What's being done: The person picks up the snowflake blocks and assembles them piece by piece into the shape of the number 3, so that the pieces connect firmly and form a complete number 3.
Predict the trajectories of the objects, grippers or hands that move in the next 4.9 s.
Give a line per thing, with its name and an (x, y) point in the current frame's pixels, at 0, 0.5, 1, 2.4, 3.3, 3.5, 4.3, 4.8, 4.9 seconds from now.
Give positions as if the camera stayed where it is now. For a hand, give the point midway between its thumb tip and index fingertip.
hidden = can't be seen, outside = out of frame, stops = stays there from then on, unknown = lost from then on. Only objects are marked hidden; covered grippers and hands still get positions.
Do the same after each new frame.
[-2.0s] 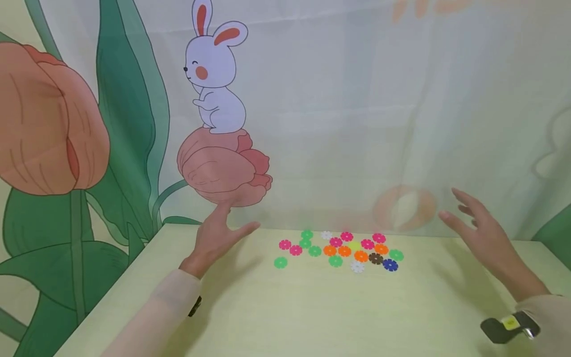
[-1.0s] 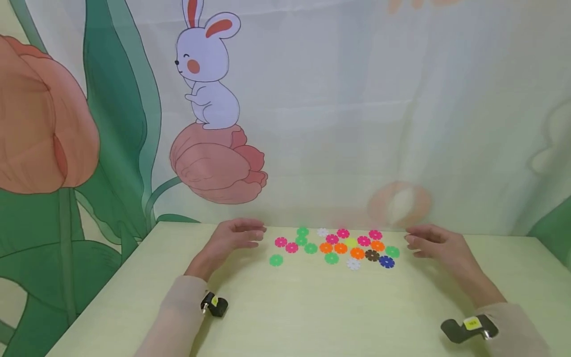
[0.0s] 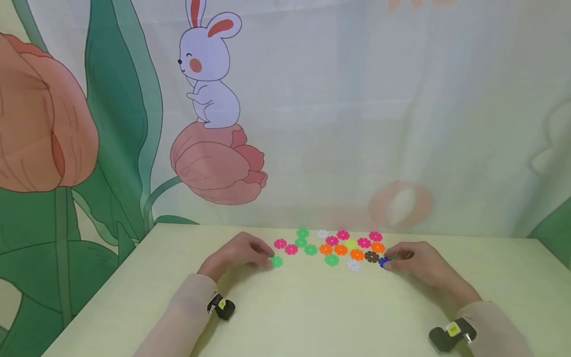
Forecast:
green snowflake block: (277, 262) (292, 264) (292, 264) (313, 250) (327, 251) (328, 251) (329, 250) (328, 253) (328, 257)
blue snowflake block: (385, 262) (387, 261) (387, 261) (362, 242) (345, 244) (343, 246) (341, 246) (338, 249) (337, 250)
left hand: (273, 252) (275, 257) (287, 256) (310, 242) (321, 240) (322, 240) (322, 240) (325, 245) (327, 248)
right hand: (376, 256) (377, 255) (378, 256) (358, 240) (343, 243) (342, 245) (340, 247) stops

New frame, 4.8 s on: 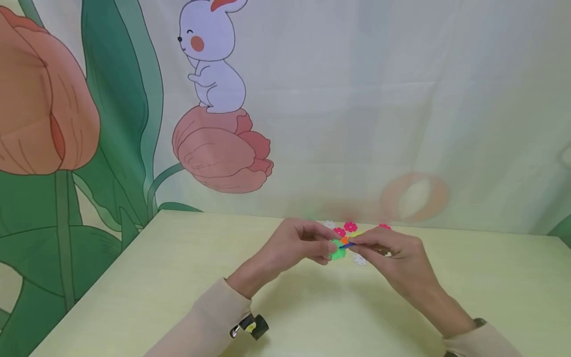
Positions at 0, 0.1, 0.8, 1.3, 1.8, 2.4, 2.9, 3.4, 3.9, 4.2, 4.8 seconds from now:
green snowflake block: (336, 249) (336, 253) (328, 244) (323, 238) (320, 239) (317, 239) (317, 240) (313, 234) (313, 234) (313, 235) (320, 246)
blue snowflake block: (347, 246) (347, 247) (336, 239) (336, 241) (337, 243) (335, 242) (335, 243) (332, 235) stops
white snowflake block: (360, 259) (360, 259) (360, 259) (360, 259) (360, 259) (354, 254) (357, 259) (349, 232) (347, 232) (346, 235) (344, 236)
right hand: (347, 244) (346, 243) (353, 231) (357, 243) (355, 255) (347, 249) (353, 253) (350, 225) (348, 229) (346, 231) (344, 232)

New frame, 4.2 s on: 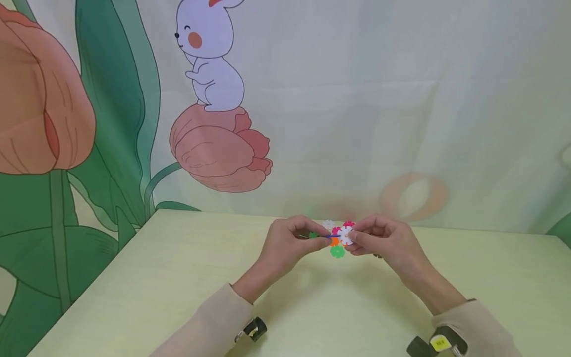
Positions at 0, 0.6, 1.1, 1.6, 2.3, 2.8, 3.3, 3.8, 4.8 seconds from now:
green snowflake block: (313, 235) (320, 246) (325, 256) (321, 261) (324, 263) (322, 262) (322, 264) (316, 261) (317, 259)
blue snowflake block: (332, 236) (332, 238) (336, 246) (329, 249) (328, 249) (327, 250) (327, 251) (322, 247) (323, 245)
white snowflake block: (346, 235) (344, 236) (344, 237) (337, 239) (333, 236) (333, 238) (333, 239) (330, 236) (330, 234)
brown snowflake block: (378, 253) (378, 253) (378, 253) (378, 253) (378, 253) (378, 253) (378, 246) (349, 229) (347, 230)
right hand: (346, 231) (343, 232) (341, 229) (336, 232) (343, 227) (367, 242) (370, 240) (348, 227) (346, 229)

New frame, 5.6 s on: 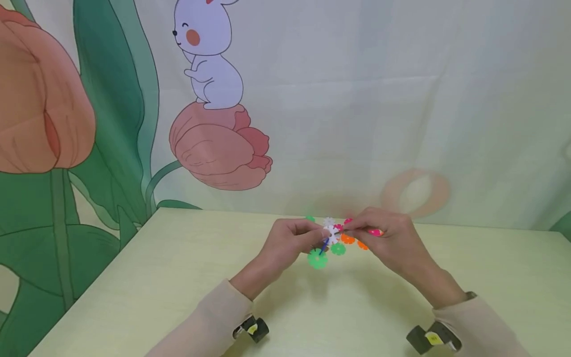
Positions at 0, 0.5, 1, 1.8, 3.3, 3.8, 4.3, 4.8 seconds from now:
green snowflake block: (318, 259) (321, 266) (318, 267) (320, 270) (315, 264) (314, 267) (320, 272) (314, 273)
blue snowflake block: (324, 246) (324, 253) (322, 256) (324, 259) (320, 254) (319, 256) (324, 259) (316, 260)
white snowflake block: (331, 234) (327, 237) (324, 239) (327, 243) (323, 239) (323, 240) (326, 243) (319, 249)
brown snowflake block: (342, 231) (339, 234) (335, 235) (341, 237) (336, 235) (336, 236) (337, 238) (331, 240)
orange snowflake block: (363, 245) (363, 245) (363, 245) (364, 243) (351, 231) (348, 231) (345, 230) (339, 231)
right hand: (342, 230) (338, 231) (353, 223) (360, 238) (351, 222) (345, 224) (342, 222) (338, 225)

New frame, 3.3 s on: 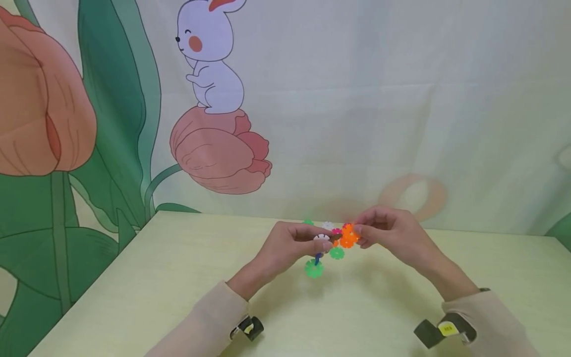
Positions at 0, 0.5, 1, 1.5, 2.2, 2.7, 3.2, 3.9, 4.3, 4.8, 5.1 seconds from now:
green snowflake block: (314, 268) (313, 270) (319, 275) (313, 276) (312, 274) (316, 276) (324, 282) (313, 277) (313, 277) (315, 279) (318, 281)
blue snowflake block: (319, 257) (318, 259) (322, 262) (315, 263) (313, 264) (316, 264) (321, 269) (311, 264) (310, 263) (313, 264) (316, 266)
white snowflake block: (322, 242) (322, 244) (325, 247) (318, 252) (314, 252) (316, 251) (318, 255) (310, 251) (308, 249) (310, 250) (312, 252)
brown snowflake block: (335, 238) (334, 239) (336, 242) (330, 244) (323, 247) (324, 245) (325, 246) (317, 244) (314, 241) (316, 242) (319, 242)
orange snowflake block: (350, 234) (347, 234) (343, 234) (338, 235) (334, 235) (334, 234) (333, 234) (325, 233) stops
green snowflake block: (336, 253) (336, 253) (336, 253) (336, 253) (336, 253) (336, 253) (336, 255) (336, 258) (344, 226) (338, 229) (338, 228)
left hand: (329, 235) (330, 237) (331, 237) (329, 233) (327, 232) (326, 231) (325, 233) (318, 229) stops
right hand: (349, 226) (343, 227) (341, 226) (337, 228) (343, 223) (340, 244) (336, 251) (337, 249) (341, 225) (337, 228) (336, 228)

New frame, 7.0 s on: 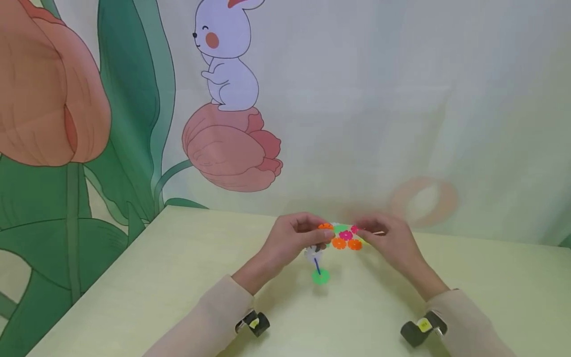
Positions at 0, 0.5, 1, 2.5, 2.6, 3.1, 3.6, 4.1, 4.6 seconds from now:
green snowflake block: (320, 277) (321, 277) (319, 275) (318, 277) (320, 277) (324, 281) (338, 281) (354, 284) (337, 281)
blue snowflake block: (317, 265) (316, 265) (315, 264) (314, 266) (316, 266) (320, 270) (331, 273) (344, 280) (327, 277)
white snowflake block: (313, 254) (312, 254) (311, 254) (310, 255) (312, 255) (316, 259) (324, 265) (334, 275) (317, 271)
brown snowflake block: (319, 246) (319, 246) (318, 246) (316, 247) (318, 248) (321, 250) (326, 255) (331, 265) (314, 263)
orange snowflake block: (325, 230) (325, 229) (324, 230) (323, 230) (324, 231) (326, 233) (330, 240) (328, 253) (311, 251)
green snowflake block: (340, 229) (341, 229) (339, 229) (337, 230) (339, 231) (340, 233) (340, 234) (336, 244) (317, 241)
orange snowflake block: (354, 244) (355, 244) (356, 244) (349, 228) (350, 228) (351, 227) (351, 224) (342, 232) (325, 231)
right hand: (351, 226) (346, 237) (351, 241) (347, 221) (348, 222) (349, 221) (349, 222) (340, 227) (336, 219)

